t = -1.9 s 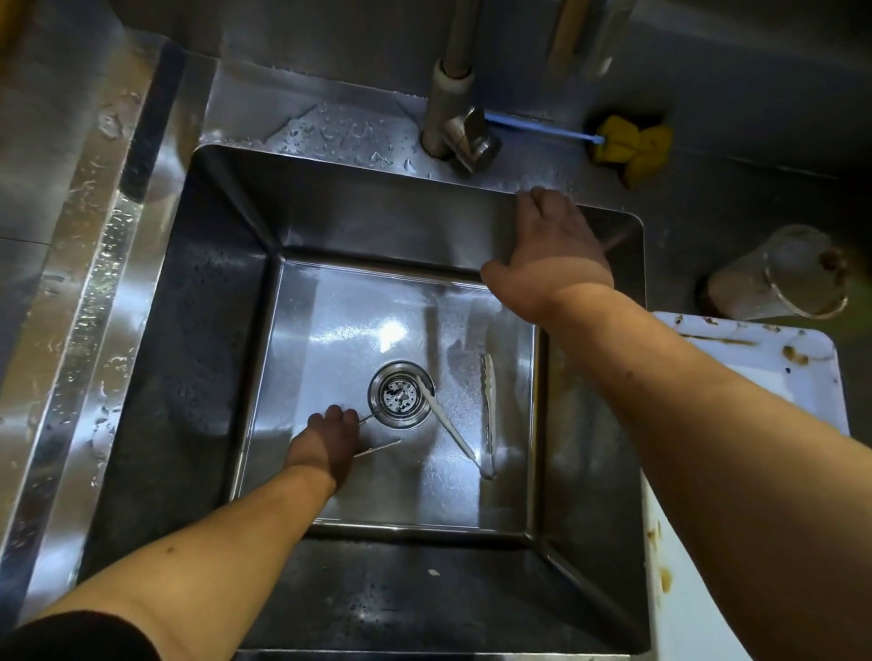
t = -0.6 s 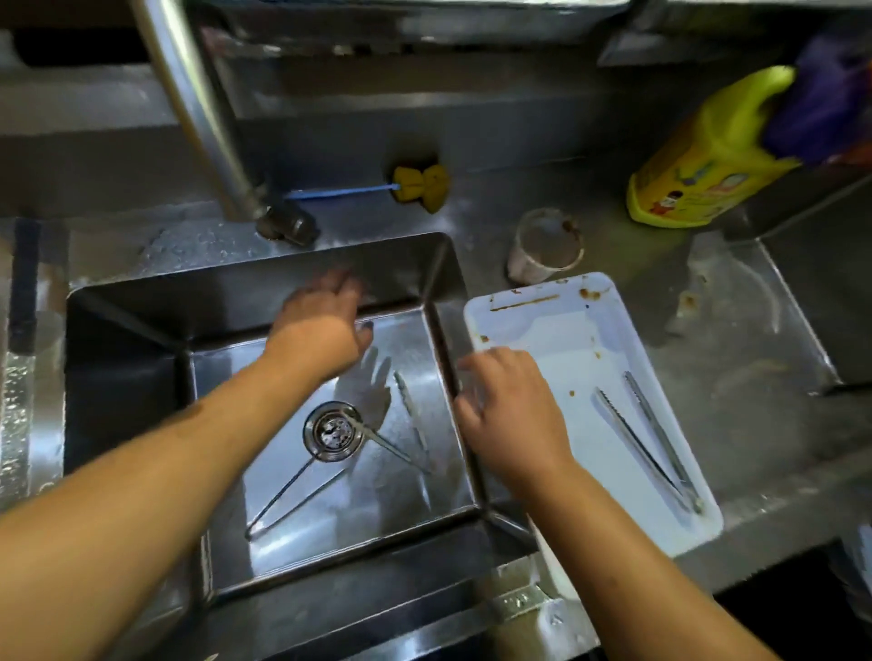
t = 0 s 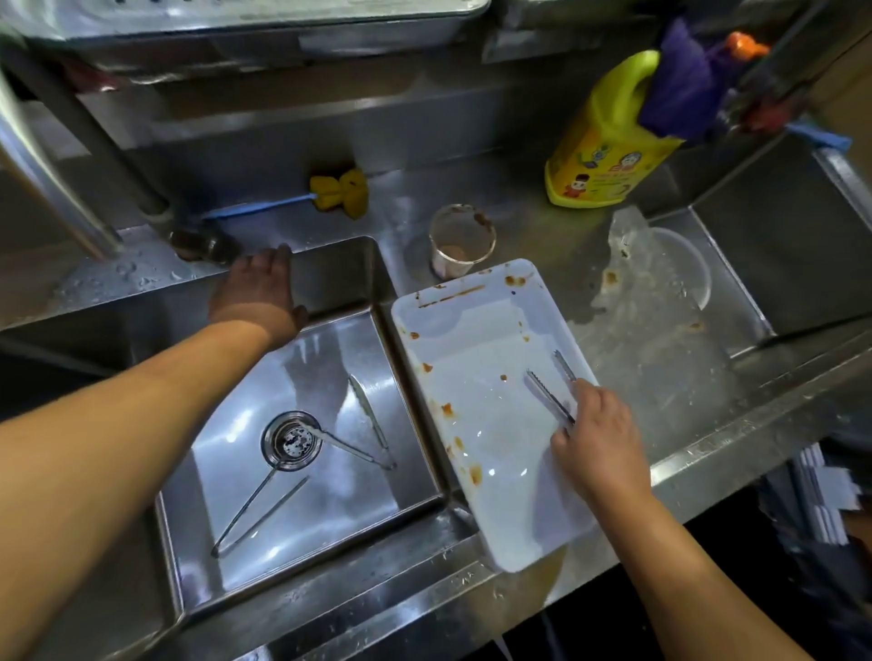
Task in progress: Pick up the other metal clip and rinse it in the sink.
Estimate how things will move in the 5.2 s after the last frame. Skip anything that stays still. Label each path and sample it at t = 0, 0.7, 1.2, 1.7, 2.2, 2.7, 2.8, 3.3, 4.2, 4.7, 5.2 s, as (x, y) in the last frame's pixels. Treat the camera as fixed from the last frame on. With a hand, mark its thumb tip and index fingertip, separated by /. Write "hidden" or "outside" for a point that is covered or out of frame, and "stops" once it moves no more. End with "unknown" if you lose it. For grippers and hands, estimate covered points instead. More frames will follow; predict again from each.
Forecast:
serrated metal tongs: (564, 401) (447, 372) (214, 330) (111, 378) (118, 403) (118, 393) (119, 391) (152, 394) (140, 383) (182, 353) (159, 336)
metal faucet handle: (204, 245) (204, 245) (204, 245) (184, 241) (165, 244) (151, 244) stops
left hand: (304, 309)/(279, 248) (294, 291)/(280, 258) (248, 299)/(268, 313) (174, 331)/(197, 352) (182, 349)/(206, 372) (182, 337)/(211, 359) (182, 337)/(214, 355) (193, 347)/(228, 353) (195, 367)/(215, 376) (206, 331)/(222, 345) (199, 291)/(229, 322)
right hand: (571, 435)/(579, 396) (437, 364)/(452, 337) (240, 317)/(248, 303) (156, 259)/(158, 245) (142, 244)/(163, 256) (196, 256)/(219, 269) (191, 287)/(205, 318) (205, 300)/(212, 330) (179, 291)/(187, 321) (227, 338)/(224, 373) (196, 317)/(206, 358)

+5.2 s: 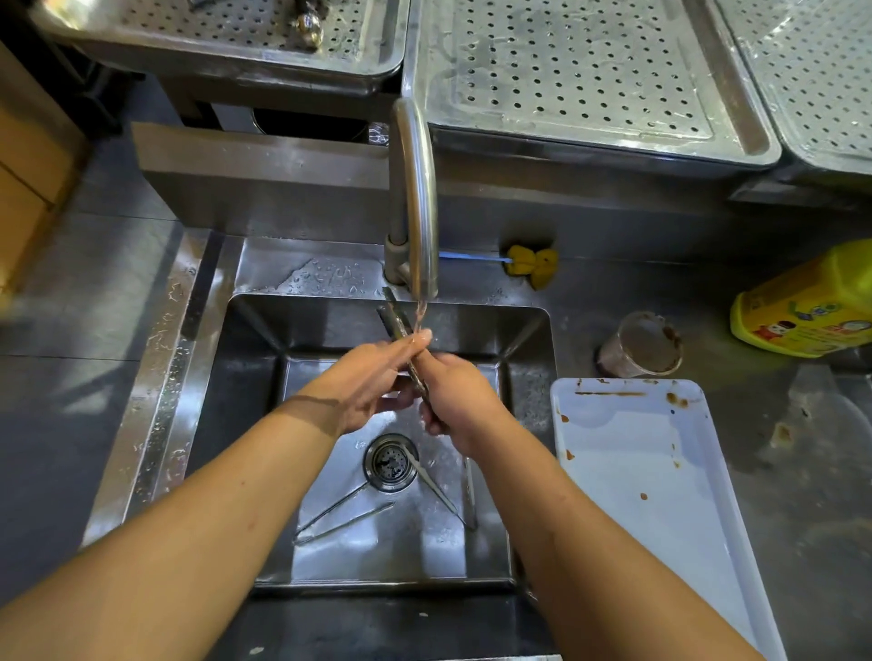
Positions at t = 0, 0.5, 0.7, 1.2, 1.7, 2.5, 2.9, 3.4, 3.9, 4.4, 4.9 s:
serrated metal tongs: (413, 361) (377, 335) (386, 341) (408, 360) (411, 366) (407, 365) (408, 354) (415, 352) (398, 355) (411, 350) (396, 365)
left hand: (424, 323)/(426, 353) (391, 332)/(403, 339) (410, 328)/(425, 347) (441, 367)/(446, 379) (396, 328)/(421, 351) (399, 328)/(413, 357) (406, 336)/(416, 340) (399, 347)/(407, 346) (397, 312)/(417, 351) (430, 354)/(436, 375) (420, 358)/(412, 364)
right hand: (412, 344)/(402, 378) (400, 356)/(402, 353) (402, 361)/(407, 343) (420, 387)/(411, 385) (432, 394)/(430, 395) (441, 405)/(429, 368) (420, 369)/(424, 385) (442, 386)/(436, 385) (417, 386)/(410, 388) (425, 392)/(414, 382) (423, 338)/(410, 344)

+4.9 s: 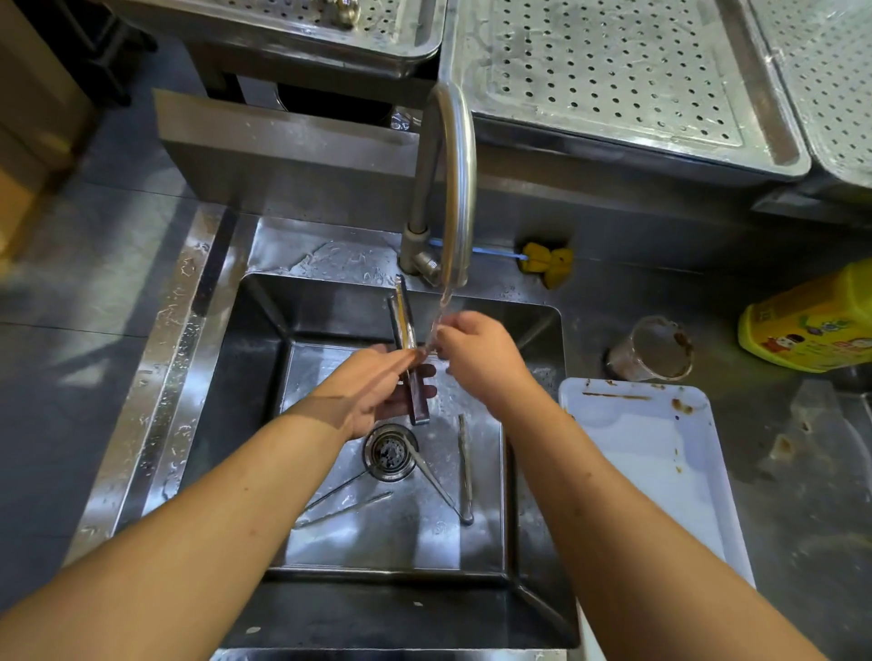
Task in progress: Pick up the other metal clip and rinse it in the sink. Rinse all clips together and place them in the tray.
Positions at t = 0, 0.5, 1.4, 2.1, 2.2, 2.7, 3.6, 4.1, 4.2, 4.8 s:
serrated metal tongs: (409, 354) (402, 386) (351, 457) (358, 459) (372, 456) (416, 459) (307, 439) (308, 443) (328, 423) (360, 455)
white plastic tongs: (450, 476) (450, 476) (447, 470) (400, 459) (388, 455) (428, 427) (298, 418) (300, 426) (319, 420) (363, 407)
slim metal tongs: (339, 502) (339, 502) (339, 502) hidden hidden hidden hidden (351, 462) (362, 458) (341, 488)
left hand: (434, 348)/(425, 354) (418, 390)/(413, 394) (367, 458)/(361, 455) (377, 456)/(381, 454) (385, 455)/(397, 451) (420, 440)/(459, 451) (326, 441)/(338, 439) (328, 455)/(321, 457) (334, 456)/(320, 441) (385, 458)/(379, 435)
right hand: (440, 329)/(426, 334) (428, 263)/(414, 266) (424, 496)/(472, 446) (395, 470)/(382, 452) (388, 472)/(365, 446) (434, 455)/(411, 436) (363, 507)/(358, 492) (362, 470)/(376, 481) (382, 452)/(394, 474) (438, 348)/(425, 391)

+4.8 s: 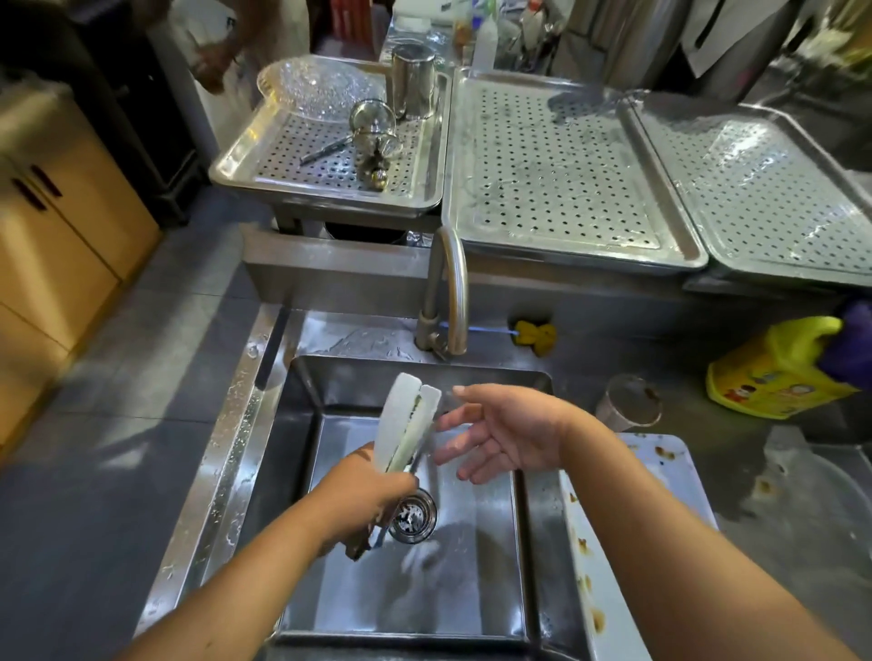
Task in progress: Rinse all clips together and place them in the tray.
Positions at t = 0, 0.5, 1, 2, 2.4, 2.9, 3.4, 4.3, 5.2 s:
serrated metal tongs: (394, 484) (386, 466) (398, 454) (424, 462) (434, 464) (422, 434) (410, 403) (437, 424) (452, 448)
white plastic tongs: (394, 450) (383, 453) (398, 443) (453, 430) (446, 464) (434, 428) (408, 413) (426, 439) (462, 454)
slim metal tongs: (380, 511) (402, 473) (416, 462) hidden hidden hidden hidden hidden hidden
left hand: (413, 483)/(407, 471) (417, 465)/(419, 465) (427, 457)/(428, 457) (430, 414)/(420, 413) (463, 417)/(463, 427) (435, 403)/(449, 407) (440, 384)/(449, 395) (427, 390)/(448, 419) (468, 417)/(475, 438)
right hand: (448, 397)/(441, 432) (445, 387)/(454, 367) (459, 367)/(456, 373) (426, 401)/(416, 416) (428, 432)/(419, 438) (423, 441)/(446, 417) (423, 427)/(432, 407) (434, 430)/(433, 430) (447, 460)/(450, 424)

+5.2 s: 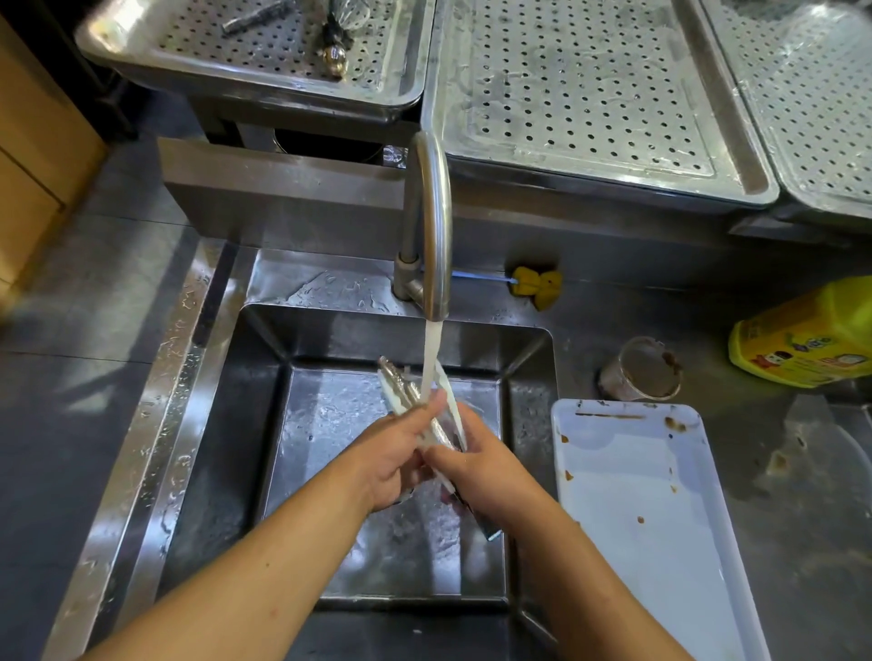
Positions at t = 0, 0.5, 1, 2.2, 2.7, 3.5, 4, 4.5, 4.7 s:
serrated metal tongs: (429, 429) (401, 421) (391, 375) (373, 403) (437, 440) (410, 446) (393, 449) (399, 447) (417, 447)
white plastic tongs: (441, 436) (411, 418) (380, 387) (368, 407) (441, 438) (392, 395) (398, 442) (388, 450) (401, 451)
slim metal tongs: hidden hidden hidden (388, 422) hidden hidden (408, 442) (403, 455) (423, 476)
left hand: (450, 392)/(458, 415) (422, 386)/(431, 394) (409, 358)/(411, 368) (372, 355)/(382, 367) (440, 390)/(428, 405) (415, 373)/(426, 383) (420, 416)/(430, 421) (410, 413)/(419, 429) (427, 426)/(430, 445)
right hand: (422, 445)/(428, 399) (393, 445)/(419, 395) (398, 421)/(408, 396) (387, 399)/(376, 429) (420, 459)/(426, 434) (397, 419)/(395, 406) (441, 282)/(427, 283) (402, 469)/(395, 454) (396, 483)/(403, 480)

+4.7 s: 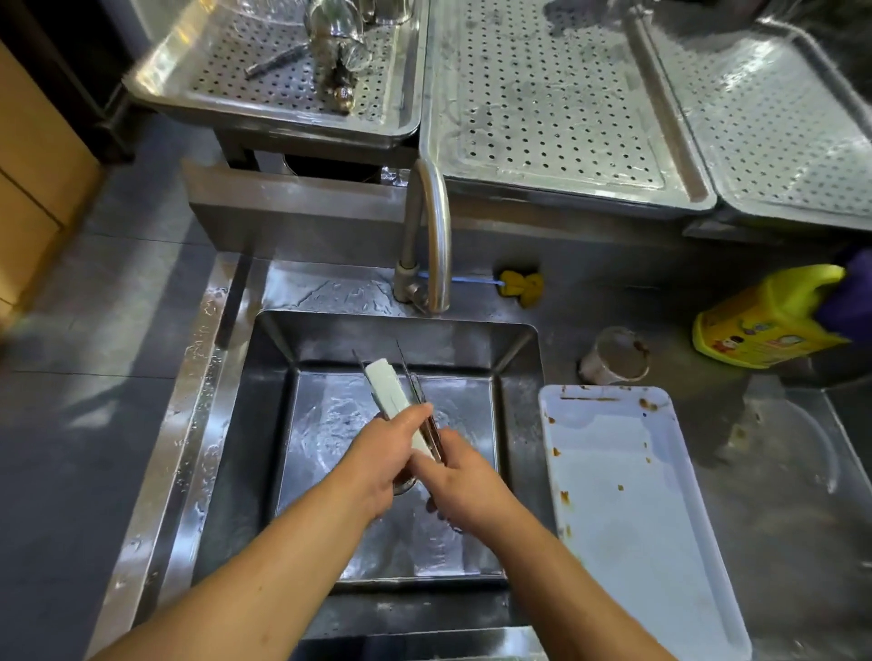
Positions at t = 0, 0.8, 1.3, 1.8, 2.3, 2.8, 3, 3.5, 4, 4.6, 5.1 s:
serrated metal tongs: (422, 423) (515, 465) (625, 516) (606, 475) (614, 487) (627, 498) (629, 500) (639, 486) (648, 482) (601, 478) (592, 476)
white plastic tongs: (409, 427) (505, 463) (645, 532) (659, 539) (654, 551) (661, 542) (667, 533) (667, 533) (667, 533) (667, 533) (648, 527)
slim metal tongs: (432, 433) (548, 494) (699, 561) (695, 531) (679, 581) (675, 576) (675, 576) (675, 576) (648, 563) (616, 543) (626, 550)
left hand: (430, 406)/(432, 424) (534, 448)/(535, 459) (665, 473)/(652, 508) (625, 477)/(636, 504) (624, 515)/(609, 530) (636, 509)/(616, 501) (647, 523)/(624, 510) (636, 508)/(612, 488) (625, 505)/(611, 512) (593, 472)/(592, 484) (591, 478)/(579, 469)
right hand: (407, 450)/(412, 450) (495, 498)/(501, 469) (624, 544)/(634, 528) (636, 552)/(646, 541) (670, 540)/(669, 550) (688, 536)/(698, 526) (664, 524)/(670, 506) (651, 517)/(652, 523) (657, 509)/(663, 515) (624, 509)/(631, 499) (641, 530)/(684, 510)

